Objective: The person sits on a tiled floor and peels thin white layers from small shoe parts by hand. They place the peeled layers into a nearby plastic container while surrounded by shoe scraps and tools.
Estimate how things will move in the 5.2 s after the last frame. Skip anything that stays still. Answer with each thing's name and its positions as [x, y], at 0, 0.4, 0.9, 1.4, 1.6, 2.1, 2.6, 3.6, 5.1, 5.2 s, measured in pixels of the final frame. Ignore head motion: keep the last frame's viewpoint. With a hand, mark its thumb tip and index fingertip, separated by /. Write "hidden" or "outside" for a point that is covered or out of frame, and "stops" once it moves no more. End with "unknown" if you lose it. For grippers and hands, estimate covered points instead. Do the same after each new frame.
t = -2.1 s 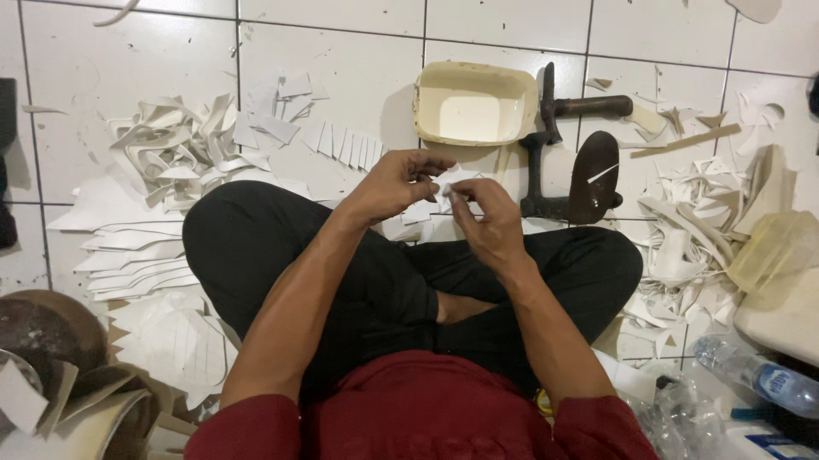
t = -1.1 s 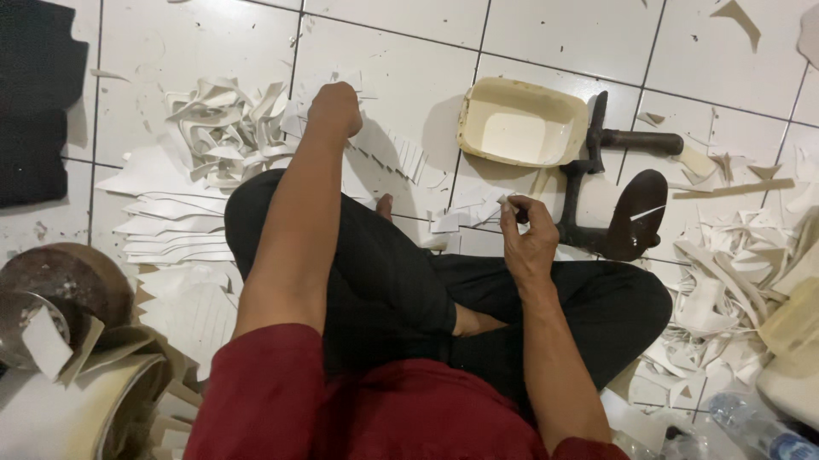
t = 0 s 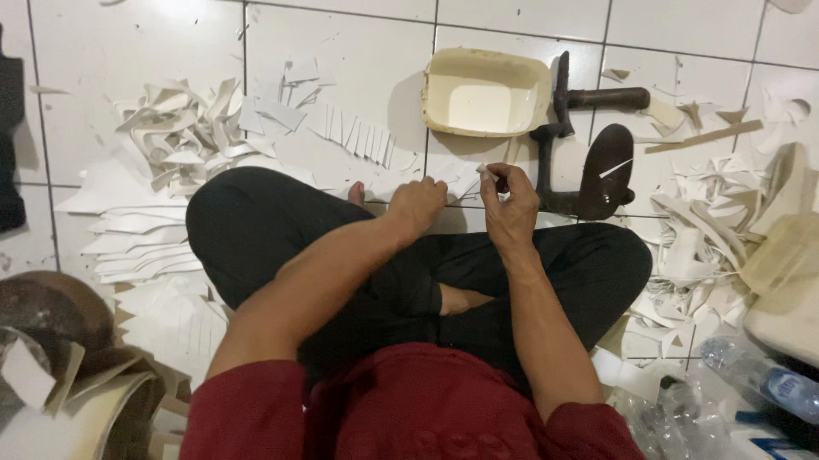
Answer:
small glue sponge: [482, 169] [496, 109] [490, 119] [499, 114] [496, 129] [467, 173] [464, 169] [478, 167] [492, 170] [494, 170]
small white shoe piece: hidden hidden [446, 180] [438, 175] [441, 155] [453, 158] [455, 167] [460, 175] [396, 99] [396, 99]
left hand: [426, 203]/[432, 193] [426, 207]/[433, 195] [429, 201]/[436, 193] [434, 185]/[430, 171] [440, 166]/[442, 151] [442, 168]/[456, 141] [445, 176]/[458, 150] [447, 181]/[461, 154] [380, 105]/[375, 94] [395, 128]/[388, 121]
right hand: [487, 172]/[490, 168] [501, 111]/[502, 108] [499, 114]/[494, 111] [502, 122]/[508, 112] [500, 134]/[504, 125] [468, 180]/[474, 171] [465, 176]/[467, 170] [478, 168]/[481, 162] [493, 177]/[498, 170] [496, 176]/[500, 170]

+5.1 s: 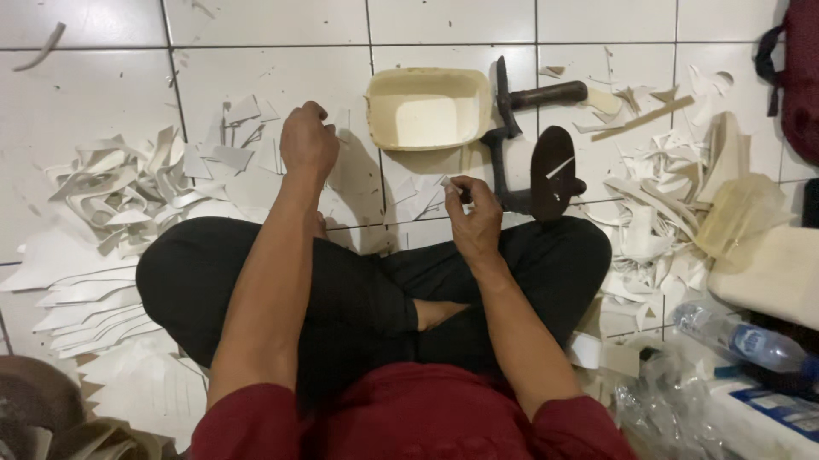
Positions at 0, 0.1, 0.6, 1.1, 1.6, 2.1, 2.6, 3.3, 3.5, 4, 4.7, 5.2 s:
small glue sponge: [447, 183] [449, 182] [444, 160] [437, 127] [444, 120] [446, 139] [434, 187] [416, 200] [424, 186] [409, 206] [419, 198] [438, 182]
small white shoe piece: hidden hidden hidden hidden [413, 186] [377, 186] [393, 175] [406, 184] [410, 192] [409, 188] [416, 193] [414, 199]
left hand: [328, 130]/[322, 120] [347, 152]/[340, 145] [398, 204]/[401, 188] [406, 196]/[403, 186] [402, 209]/[410, 193] [378, 190]/[361, 173] [393, 181]/[397, 159] [399, 189]/[411, 161] [404, 196]/[415, 170] [401, 195]/[412, 166] [404, 201]/[419, 173] [405, 204]/[419, 176]
right hand: [449, 189]/[453, 181] [451, 187]/[454, 181] [447, 165]/[451, 158] [446, 124]/[443, 126] [448, 124]/[450, 120] [449, 141]/[453, 134] [435, 192]/[441, 181] [418, 205]/[422, 197] [426, 190]/[429, 185] [413, 210]/[414, 204] [421, 202]/[423, 196] [441, 188]/[444, 181]

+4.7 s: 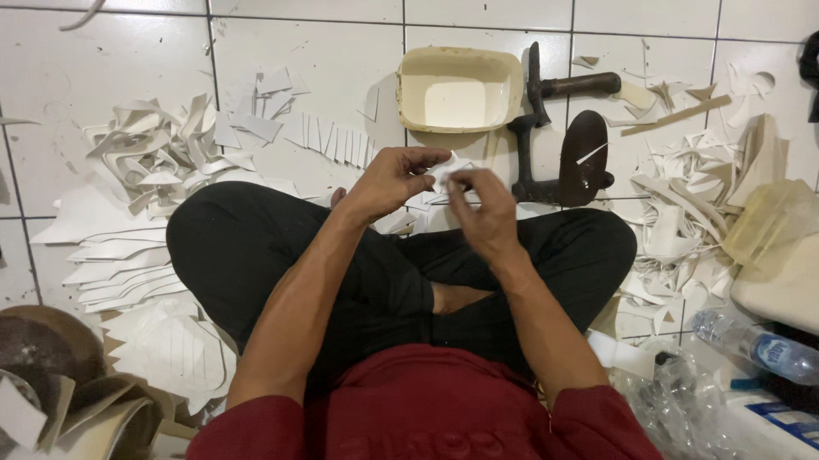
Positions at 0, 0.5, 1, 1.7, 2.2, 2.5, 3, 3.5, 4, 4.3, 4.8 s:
small glue sponge: [447, 178] [467, 163] [470, 168] [476, 166] [481, 164] [483, 167] [480, 169] [461, 167] [447, 177] [455, 172] [449, 176]
small white shoe piece: [447, 169] [444, 176] [385, 112] [362, 104] stops
small white shoe piece: hidden hidden hidden hidden hidden hidden [451, 177] [432, 153] [446, 165] [445, 173] [452, 167]
left hand: [431, 180]/[448, 152] [431, 183]/[448, 156] [386, 128]/[383, 101] [358, 106]/[350, 99] [436, 196]/[452, 172] [434, 188]/[449, 173] [442, 195]/[445, 182] [429, 162]/[420, 146] [438, 174]/[447, 151] [435, 177]/[450, 155] [436, 177]/[449, 147]
right hand: [449, 181]/[451, 175] [470, 168]/[473, 162] [475, 170]/[477, 166] [481, 169]/[484, 165] [487, 168]/[491, 163] [487, 172]/[490, 166] [483, 172]/[488, 167] [466, 170]/[470, 166] [454, 177]/[455, 172] stops

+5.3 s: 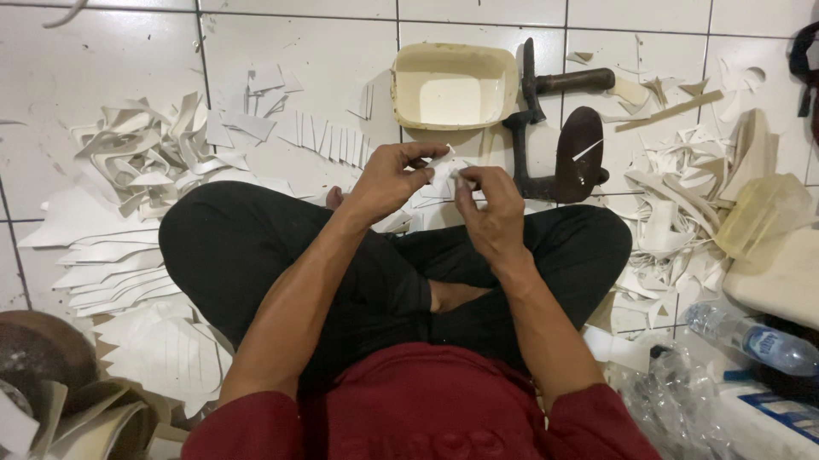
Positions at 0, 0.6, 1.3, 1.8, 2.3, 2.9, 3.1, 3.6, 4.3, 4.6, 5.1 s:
small glue sponge: [456, 174] [460, 172] [453, 174] [457, 182] [459, 177] [474, 172] [478, 171] [480, 123] [478, 121] stops
small white shoe piece: [444, 167] [444, 171] [443, 182] [375, 95] [355, 100] stops
small white shoe piece: hidden hidden hidden hidden hidden hidden hidden hidden hidden [459, 174] [391, 133]
left hand: [430, 173]/[445, 149] [431, 178]/[445, 153] [434, 185]/[450, 157] [367, 102]/[362, 82] [345, 103]/[342, 94] [383, 120]/[373, 123] [424, 157]/[416, 163] [432, 175]/[436, 158] [435, 187]/[438, 175] [452, 178]/[447, 177] [400, 145]/[392, 122]
right hand: [459, 183]/[456, 175] [461, 178]/[459, 173] [457, 175]/[457, 172] [461, 186]/[463, 182] [463, 178]/[466, 175] [479, 175]/[480, 173] [484, 176]/[485, 174] [481, 129]/[486, 123] [475, 107]/[471, 111] [482, 103]/[482, 99] [480, 121]/[482, 117]

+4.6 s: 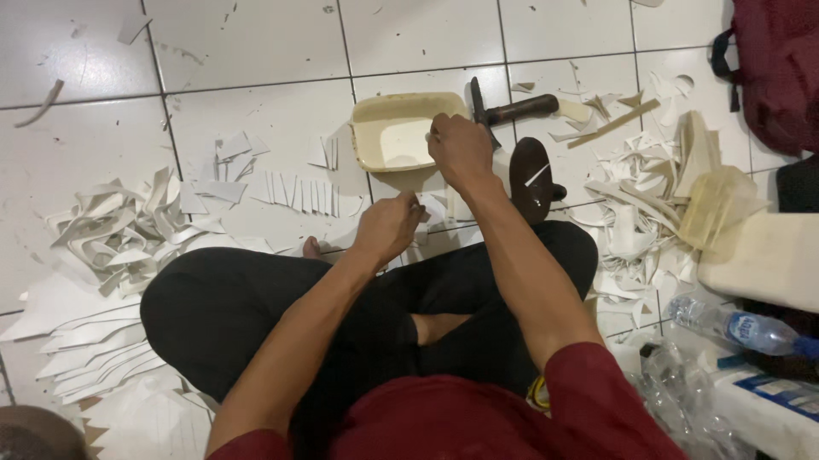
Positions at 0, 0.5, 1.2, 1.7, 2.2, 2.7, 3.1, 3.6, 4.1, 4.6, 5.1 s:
small glue sponge: [433, 156] [432, 154] [422, 174] [402, 205] [400, 208] [405, 202] [408, 200] [420, 187] [391, 234] [423, 218] [433, 214]
small white shoe piece: [424, 208] [351, 184] [372, 180] [387, 193] [391, 200] [394, 205] [394, 208] [399, 211] [381, 193] [310, 153] [315, 157]
left hand: [417, 213]/[414, 212] [360, 193]/[351, 172] [373, 186]/[371, 168] [383, 196]/[389, 174] [386, 203]/[395, 178] [390, 206]/[398, 181] [389, 209]/[399, 184] [390, 211]/[400, 188] [373, 197]/[374, 164] [299, 150]/[297, 142] [305, 155]/[297, 152]
right hand: [436, 140]/[437, 136] [436, 157]/[438, 152] [425, 181]/[429, 173] [405, 209]/[407, 201] [403, 210]/[403, 206] [409, 207]/[408, 203] [409, 206]/[408, 201] [424, 191]/[427, 187] [395, 235]/[395, 229] [426, 221]/[428, 217] [437, 216]/[439, 213]

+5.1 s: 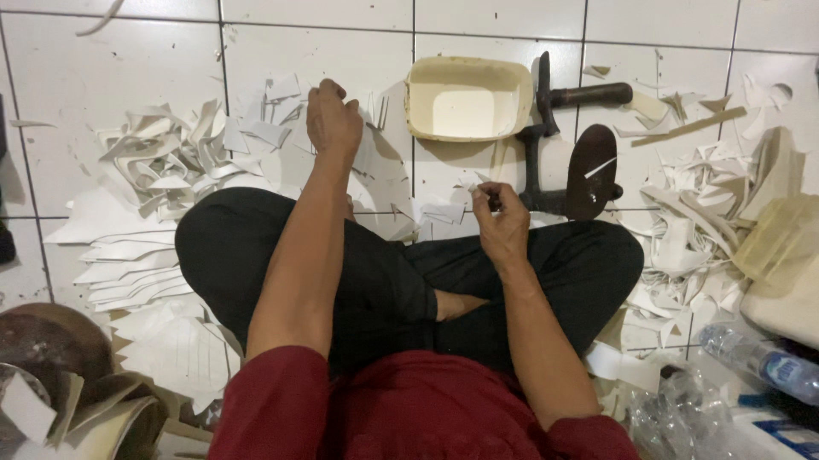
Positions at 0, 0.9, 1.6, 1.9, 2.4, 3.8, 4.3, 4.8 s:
small glue sponge: [475, 189] [482, 179] [475, 115] [474, 109] [450, 169] [443, 170] [453, 164] [470, 179]
small white shoe piece: hidden hidden [437, 191] [427, 169] [432, 163] [436, 176] [439, 183] [350, 79]
left hand: [352, 106]/[345, 101] [439, 205]/[446, 196] [433, 207]/[436, 192] [421, 179]/[420, 164] [420, 172]/[426, 155] [424, 180]/[435, 160] [425, 185]/[433, 162] [343, 85]/[345, 71]
right hand: [478, 192]/[481, 189] [486, 178]/[490, 174] [487, 107]/[481, 109] [484, 107]/[483, 105] [451, 174]/[455, 167] [448, 176]/[450, 171] [457, 169]/[460, 164] [474, 183]/[474, 180]

